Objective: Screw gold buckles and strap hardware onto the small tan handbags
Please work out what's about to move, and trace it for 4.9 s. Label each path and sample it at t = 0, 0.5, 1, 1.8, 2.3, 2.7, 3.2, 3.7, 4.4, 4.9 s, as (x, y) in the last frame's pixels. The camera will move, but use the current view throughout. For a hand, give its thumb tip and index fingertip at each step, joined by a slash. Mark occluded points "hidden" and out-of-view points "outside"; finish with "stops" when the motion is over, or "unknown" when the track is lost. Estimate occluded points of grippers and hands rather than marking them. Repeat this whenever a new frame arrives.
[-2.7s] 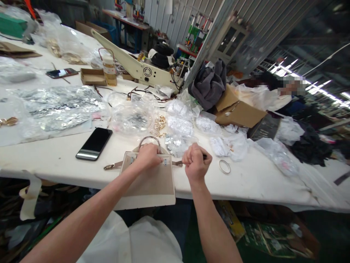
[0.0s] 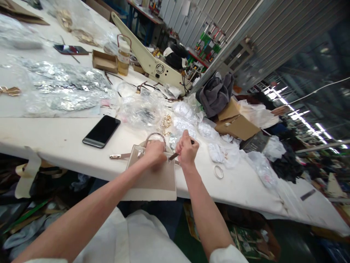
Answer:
small tan handbag: (151, 175) (151, 175) (152, 175) (147, 175) (144, 176) (143, 175) stops
flat dark metal tool: (178, 153) (176, 151) (178, 157) (166, 151) (153, 147) (145, 146) (142, 146) stops
left hand: (163, 157)/(163, 154) (162, 157)/(164, 153) (163, 156)/(164, 153) (146, 152)/(149, 145) (140, 148)/(142, 149) (138, 148)/(142, 149) (136, 151)/(141, 149) (134, 152)/(141, 149) stops
right hand: (185, 129)/(184, 146) (180, 129)/(181, 145) (187, 141)/(183, 157) (174, 134)/(170, 153) (160, 128)/(158, 148) (152, 127)/(151, 147) (147, 129)/(147, 147) (147, 130)/(147, 149) (150, 117)/(152, 135) (155, 123)/(155, 144)

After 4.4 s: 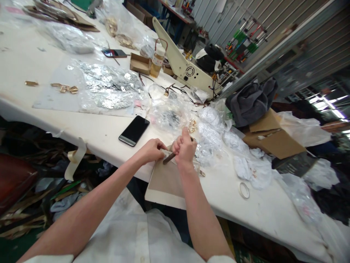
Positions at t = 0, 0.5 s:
right hand: (184, 124)/(182, 141) (194, 133)/(188, 152)

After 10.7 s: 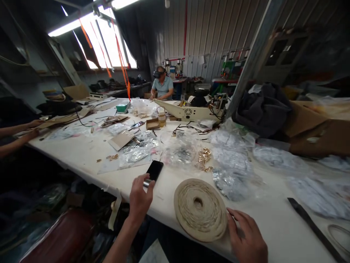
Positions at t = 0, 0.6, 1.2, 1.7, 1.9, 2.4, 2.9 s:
left hand: (154, 182)/(151, 176) (159, 171)/(151, 162) (159, 174)/(149, 162) (145, 179)/(139, 174) (151, 182)/(140, 172) (160, 174)/(148, 163) (158, 171)/(149, 160)

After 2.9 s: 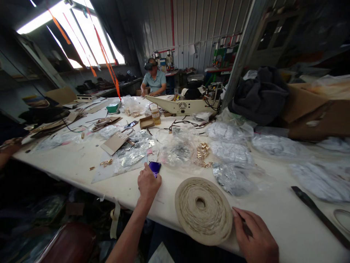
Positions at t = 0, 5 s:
left hand: (156, 174)/(145, 163) (245, 183)/(238, 191)
right hand: (236, 216)/(234, 210) outside

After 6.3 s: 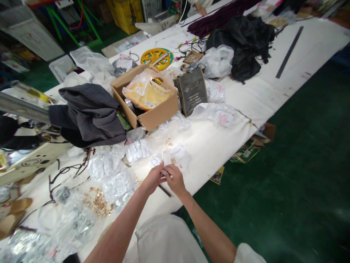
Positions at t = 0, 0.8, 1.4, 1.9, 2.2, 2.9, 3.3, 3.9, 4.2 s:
small clear plastic bag: (164, 172) (172, 167) (170, 166) (167, 168) (166, 168) (151, 180) (160, 179) (146, 182) (139, 190)
small gold hardware pieces: (169, 142) (168, 142) (167, 150) (166, 150) (168, 149) (140, 175) hidden hidden hidden
left hand: (165, 162)/(167, 169) (169, 170)/(167, 176) (169, 170)/(168, 173) (168, 174)/(167, 177) (167, 175)/(166, 178) (155, 178)/(154, 183) (154, 177)/(154, 186) (145, 180)/(147, 179) (141, 182)/(140, 183)
right hand: (165, 171)/(162, 171) (167, 142)/(167, 140) (168, 151)/(167, 149) (167, 152)/(166, 152) (169, 149)/(168, 148) (143, 175)/(140, 174) (164, 149)/(160, 147) (148, 167)/(146, 166) (153, 141)/(150, 137)

